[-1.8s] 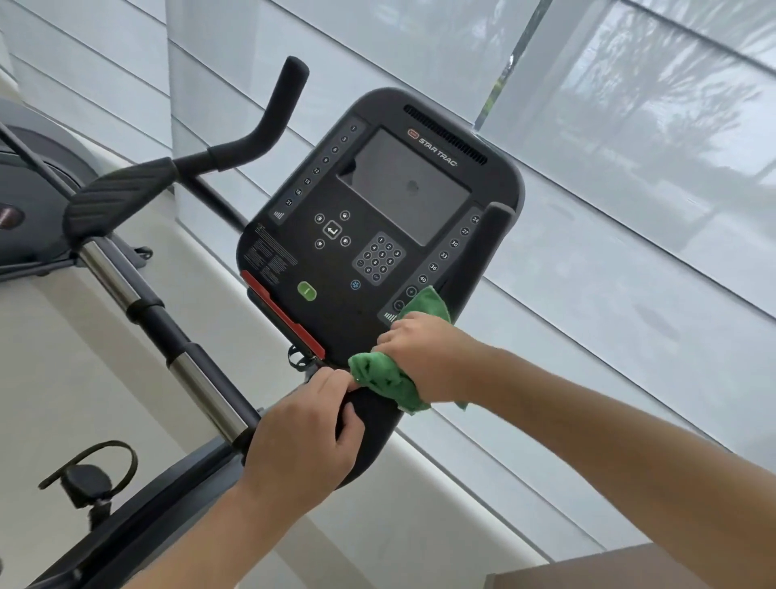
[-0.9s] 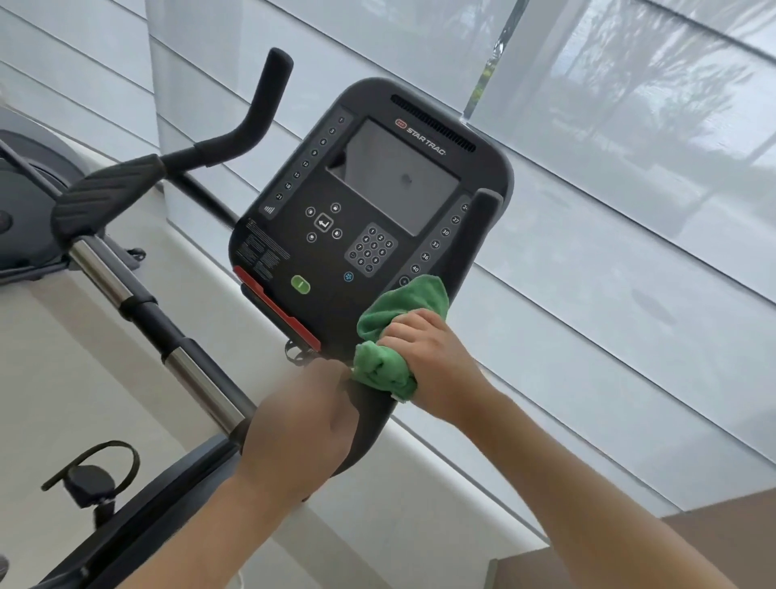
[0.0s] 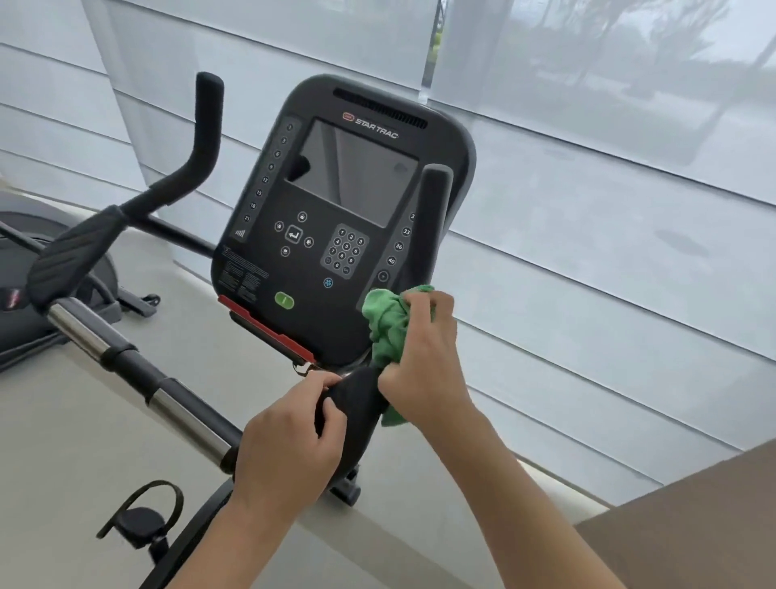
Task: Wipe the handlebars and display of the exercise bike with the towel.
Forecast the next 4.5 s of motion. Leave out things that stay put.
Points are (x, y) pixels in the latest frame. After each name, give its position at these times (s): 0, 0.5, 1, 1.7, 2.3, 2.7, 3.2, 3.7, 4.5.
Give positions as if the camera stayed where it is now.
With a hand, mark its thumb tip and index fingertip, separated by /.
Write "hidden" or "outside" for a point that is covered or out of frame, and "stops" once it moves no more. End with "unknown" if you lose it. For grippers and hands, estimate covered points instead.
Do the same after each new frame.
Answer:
green towel: (390, 330) (408, 377) (359, 373) (336, 376) (318, 410) (301, 464) (404, 446) (344, 471) (321, 482)
left hand: (327, 400)/(341, 386) (318, 402)/(330, 390) (280, 431)/(284, 425) (231, 470)/(239, 444) (197, 477)/(203, 440) (185, 471)/(199, 449) (299, 481)/(318, 440) (315, 448)/(333, 426) (287, 434)/(317, 410)
right hand: (397, 372)/(396, 310) (420, 385)/(404, 336) (360, 399)/(353, 364) (323, 388)/(336, 387) (242, 429)/(259, 439) (252, 525)/(246, 493) (419, 432)/(429, 406) (335, 477)/(364, 445) (306, 493)/(346, 462)

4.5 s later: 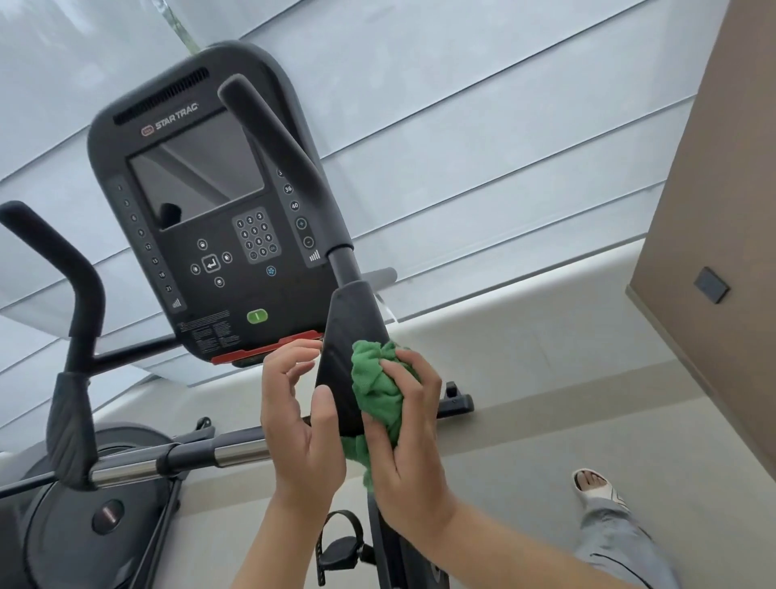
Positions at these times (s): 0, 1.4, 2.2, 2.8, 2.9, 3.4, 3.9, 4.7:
green towel: (376, 391) (302, 167) (328, 204) (209, 107) (206, 113) (244, 113) (314, 226) (400, 269)
left hand: (315, 382)/(318, 346) (335, 284)/(340, 274) (331, 283)/(337, 277) (331, 290)/(336, 289) (330, 289)/(336, 290) (339, 311)/(333, 289) (361, 380)/(329, 340) (394, 297)/(350, 262)
right hand: (374, 408)/(380, 361) (294, 170)/(287, 137) (334, 215)/(324, 185) (205, 124)/(192, 97) (203, 129)/(197, 106) (251, 164)/(234, 158) (321, 276)/(309, 262) (396, 286)/(367, 246)

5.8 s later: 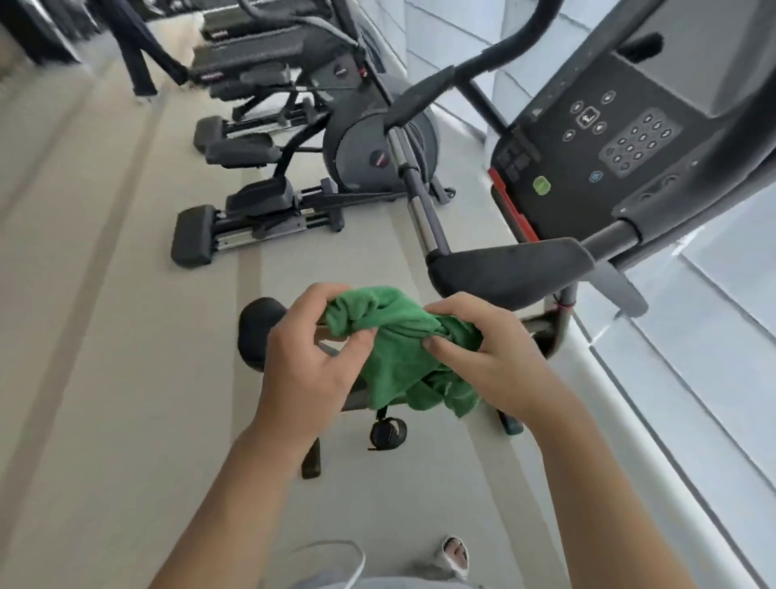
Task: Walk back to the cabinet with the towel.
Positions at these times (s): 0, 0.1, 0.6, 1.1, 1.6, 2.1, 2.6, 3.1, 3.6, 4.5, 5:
green towel: (401, 347) (353, 355) (59, 445) outside outside outside outside outside outside outside outside
left hand: (369, 322)/(364, 307) (318, 339)/(307, 317) outside outside outside outside outside outside outside outside outside
right hand: (428, 337)/(417, 320) (386, 340)/(371, 323) (109, 417)/(75, 397) outside outside outside outside outside outside outside outside

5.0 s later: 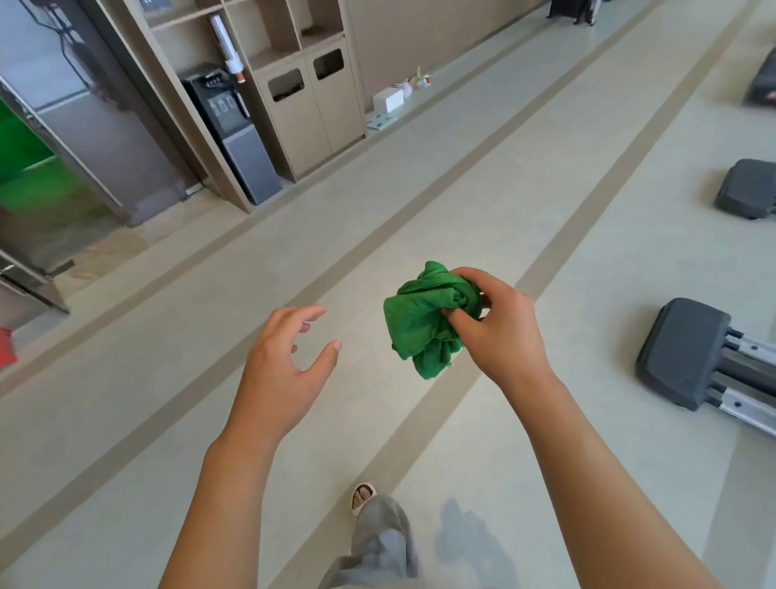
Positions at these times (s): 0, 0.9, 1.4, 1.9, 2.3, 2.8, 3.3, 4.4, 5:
green towel: (429, 316) (261, 196) (257, 156) (289, 108) (289, 99) (251, 79) (234, 75) (243, 43) (208, 39)
left hand: (334, 344)/(327, 311) (188, 211)/(190, 199) (201, 180)/(197, 167) (243, 124)/(241, 113) (248, 108)/(247, 101) (217, 85)/(217, 78) (203, 82)/(203, 78) (221, 47)/(221, 46) (187, 39)/(189, 38)
right hand: (455, 308)/(442, 281) (279, 188)/(261, 167) (270, 148)/(255, 130) (302, 105)/(290, 87) (300, 95)/(291, 79) (261, 76)/(253, 61) (242, 71)/(234, 59) (249, 41)/(243, 30) (214, 36)/(208, 26)

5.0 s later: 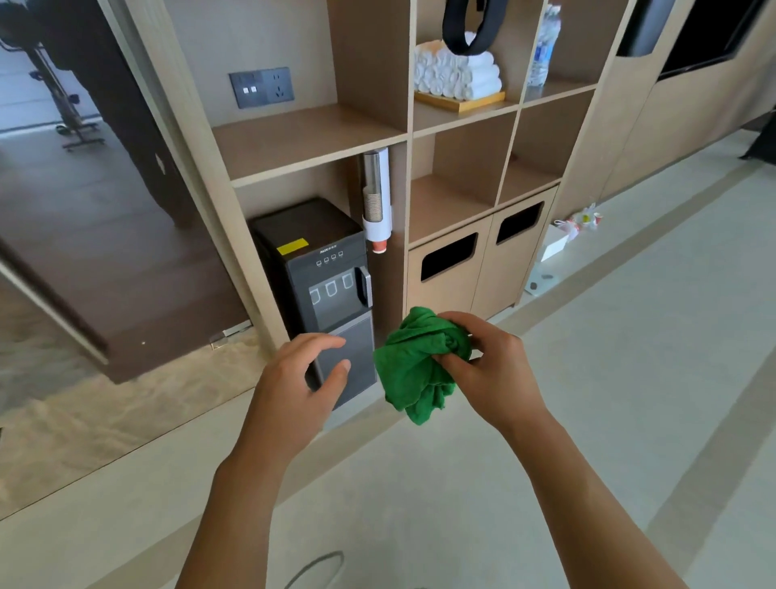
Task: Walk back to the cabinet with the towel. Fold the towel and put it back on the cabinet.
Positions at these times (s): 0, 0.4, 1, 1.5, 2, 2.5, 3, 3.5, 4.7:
green towel: (420, 362) (379, 322) (399, 221) (395, 186) (341, 139) (307, 132) (301, 135) (302, 152) (306, 130)
left hand: (343, 361)/(347, 343) (316, 327)/(318, 309) (382, 236)/(373, 213) (379, 186)/(378, 178) (305, 126)/(308, 114) (249, 120)/(246, 106) (293, 146)/(289, 136) (286, 139)/(284, 138) (269, 127)/(278, 126)
right hand: (442, 352)/(434, 321) (401, 313)/(387, 284) (410, 220)/(403, 195) (406, 187)/(402, 166) (365, 132)/(359, 117) (345, 102)/(341, 93) (323, 134)/(322, 130) (332, 123)/(313, 118) (296, 127)/(298, 124)

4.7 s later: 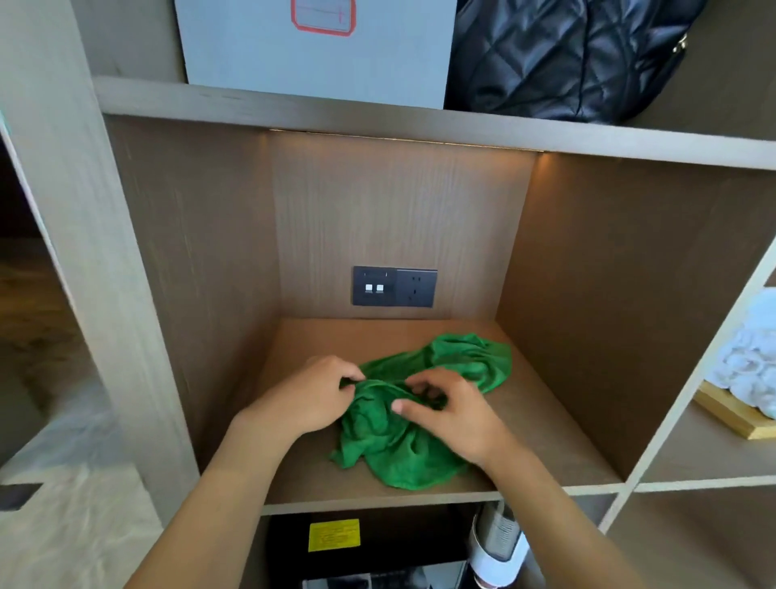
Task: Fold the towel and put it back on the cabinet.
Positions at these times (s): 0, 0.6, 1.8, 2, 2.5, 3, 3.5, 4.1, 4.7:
green towel: (412, 407) (415, 402) (392, 459) (391, 455) (411, 466) (411, 459) (422, 450) (425, 448) (441, 482)
left hand: (353, 384)/(371, 380) (332, 404)/(368, 405) (364, 395)/(360, 381) (379, 391)/(361, 362) (359, 396)/(320, 374) (381, 384)/(364, 348) (394, 407)/(356, 374) (399, 375)/(360, 351) (413, 428)/(400, 390)
right hand: (392, 407)/(405, 387) (462, 438)/(431, 403) (400, 388)/(403, 362) (430, 399)/(423, 366) (463, 421)/(456, 386) (434, 389)/(425, 353) (440, 416)/(445, 371) (437, 379)/(444, 349) (468, 374)/(445, 345)

